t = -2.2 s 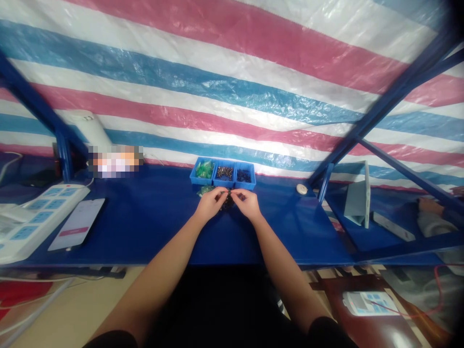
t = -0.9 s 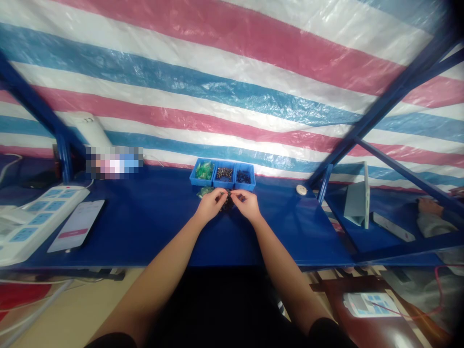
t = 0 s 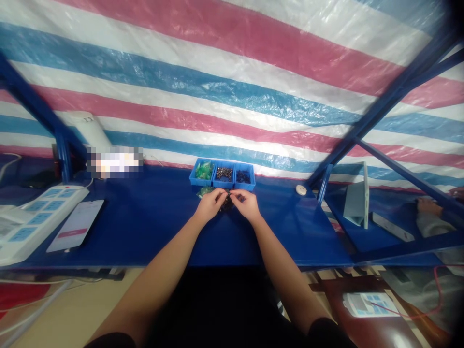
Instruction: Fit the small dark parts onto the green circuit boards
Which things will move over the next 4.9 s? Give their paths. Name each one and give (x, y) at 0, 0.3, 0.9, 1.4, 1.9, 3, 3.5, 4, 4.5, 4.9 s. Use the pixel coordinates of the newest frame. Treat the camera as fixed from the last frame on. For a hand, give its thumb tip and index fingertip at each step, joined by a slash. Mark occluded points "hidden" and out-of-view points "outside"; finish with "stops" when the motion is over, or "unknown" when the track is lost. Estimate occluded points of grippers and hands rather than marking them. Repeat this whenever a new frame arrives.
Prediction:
small dark plastic part: (230, 192) (230, 192) (230, 193) (230, 193) (233, 190) (250, 181) hidden hidden hidden hidden
small dark plastic part: hidden hidden hidden hidden hidden hidden hidden (242, 192) (230, 195) (230, 193)
right hand: (233, 196)/(230, 192) (233, 196)/(231, 192) (233, 196)/(230, 192) (233, 196)/(231, 192) (237, 192)/(235, 189) (252, 184)/(251, 182) (244, 193)/(242, 191) (244, 194)/(243, 192) (233, 195)/(230, 195) (233, 196)/(230, 193)

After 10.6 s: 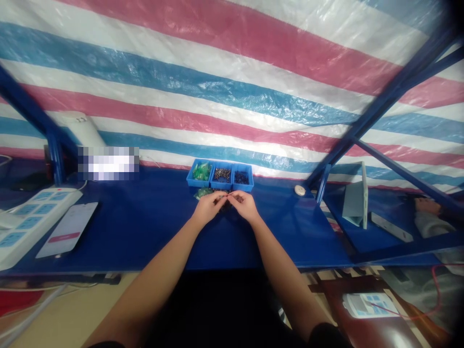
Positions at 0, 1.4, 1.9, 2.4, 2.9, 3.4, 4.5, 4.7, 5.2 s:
small dark plastic part: (228, 195) (229, 194) (229, 193) (234, 191) (240, 182) hidden hidden hidden hidden
small dark plastic part: hidden hidden hidden hidden hidden (238, 197) (231, 194) stops
right hand: (230, 198)/(229, 197) (232, 195)/(230, 194) (232, 196)/(230, 193) (238, 190)/(236, 188) (241, 187)/(242, 180) (242, 200)/(238, 197) (232, 195)/(234, 193) stops

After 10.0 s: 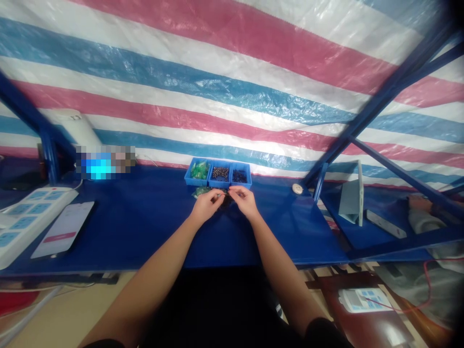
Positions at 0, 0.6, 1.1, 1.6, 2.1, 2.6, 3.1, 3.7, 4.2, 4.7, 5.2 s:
small dark plastic part: (228, 191) (227, 190) (227, 190) (226, 192) (240, 182) (238, 181) hidden hidden hidden hidden hidden
small dark plastic part: hidden hidden hidden hidden hidden hidden (235, 194) (231, 194) (226, 195) stops
left hand: (223, 197)/(224, 196) (222, 196)/(223, 195) (221, 196)/(222, 195) (222, 196)/(222, 195) (232, 217)/(233, 213) (227, 209)/(232, 209) (227, 207)/(231, 207) (227, 204)/(230, 204) (226, 201)/(229, 198) (223, 196)/(225, 194) (223, 196)/(224, 195)
right hand: (231, 192)/(230, 189) (229, 194)/(229, 189) (230, 193)/(228, 191) (229, 195)/(227, 191) (243, 184)/(242, 182) (242, 186)/(238, 181) (238, 197)/(234, 194) (234, 195)/(231, 194) (227, 198)/(226, 193) stops

